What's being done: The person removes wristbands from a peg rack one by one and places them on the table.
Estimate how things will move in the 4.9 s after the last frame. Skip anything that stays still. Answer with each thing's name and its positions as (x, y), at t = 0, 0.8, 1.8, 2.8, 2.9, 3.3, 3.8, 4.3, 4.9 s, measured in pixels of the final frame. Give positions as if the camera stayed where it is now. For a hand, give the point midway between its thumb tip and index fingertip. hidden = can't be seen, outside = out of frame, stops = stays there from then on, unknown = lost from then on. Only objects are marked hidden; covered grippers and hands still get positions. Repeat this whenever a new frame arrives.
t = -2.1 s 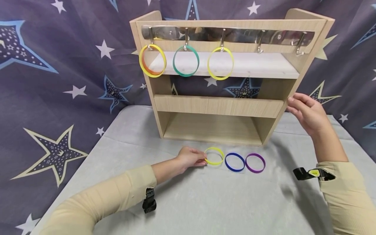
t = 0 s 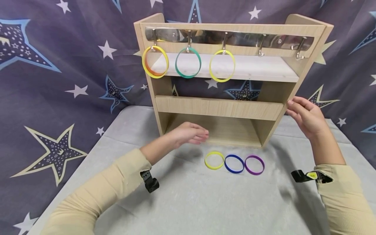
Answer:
yellow silicone wristband: (222, 66) (222, 66) (222, 66) (221, 64) (222, 63) (222, 64) (218, 76) (213, 94) (206, 108)
left hand: (204, 133) (211, 112) (218, 87) (213, 75) (213, 74) (213, 76) (206, 84) (201, 95) (194, 105)

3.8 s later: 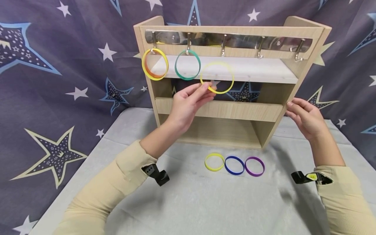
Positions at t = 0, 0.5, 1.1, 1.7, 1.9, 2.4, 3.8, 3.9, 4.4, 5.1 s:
yellow silicone wristband: (217, 78) (213, 96) (206, 109) (195, 123) (195, 127) (194, 135) (194, 155) (194, 157) stops
left hand: (206, 86) (200, 97) (194, 107) (184, 121) (184, 125) (184, 133) (184, 153) (184, 155) (184, 159) (179, 155)

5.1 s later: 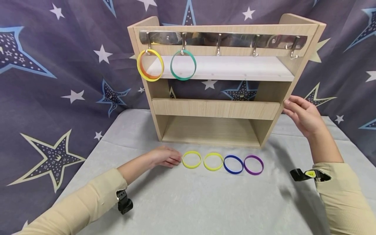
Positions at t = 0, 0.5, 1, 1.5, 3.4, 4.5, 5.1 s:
green silicone wristband: (183, 65) (183, 65) (183, 65) (183, 65) (184, 64) (186, 61) (191, 81)
left hand: (177, 155) (174, 144) (175, 129) (174, 115) (180, 77) (179, 70) (181, 82)

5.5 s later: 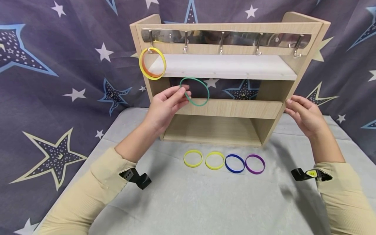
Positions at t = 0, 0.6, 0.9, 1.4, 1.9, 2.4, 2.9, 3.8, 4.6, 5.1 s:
green silicone wristband: (194, 92) (192, 107) (190, 113) (186, 121) (182, 131) (181, 140) (178, 147) (174, 155) stops
left hand: (183, 90) (181, 103) (178, 109) (175, 117) (171, 126) (170, 136) (168, 143) (163, 152) (161, 122) (158, 102)

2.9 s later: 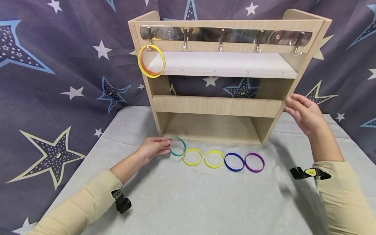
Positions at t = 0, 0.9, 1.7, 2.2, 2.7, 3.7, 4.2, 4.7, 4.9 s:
green silicone wristband: (177, 146) (173, 154) stops
yellow silicone wristband: (152, 61) (152, 61) (152, 61) (152, 61) (152, 61) (146, 60) (144, 55) (150, 69) (152, 79)
left hand: (167, 141) (162, 151) (160, 120) (157, 101) (156, 86) (142, 71) (136, 65) (139, 74) (141, 82)

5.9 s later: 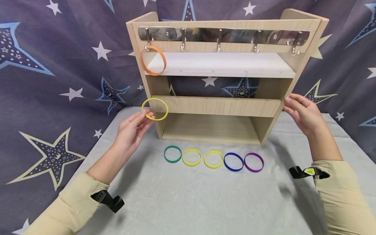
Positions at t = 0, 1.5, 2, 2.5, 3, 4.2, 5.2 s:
yellow silicone wristband: (155, 109) (153, 148) (154, 153) stops
left hand: (145, 111) (144, 146) (144, 151) (142, 148) (144, 127) (149, 80) (143, 66)

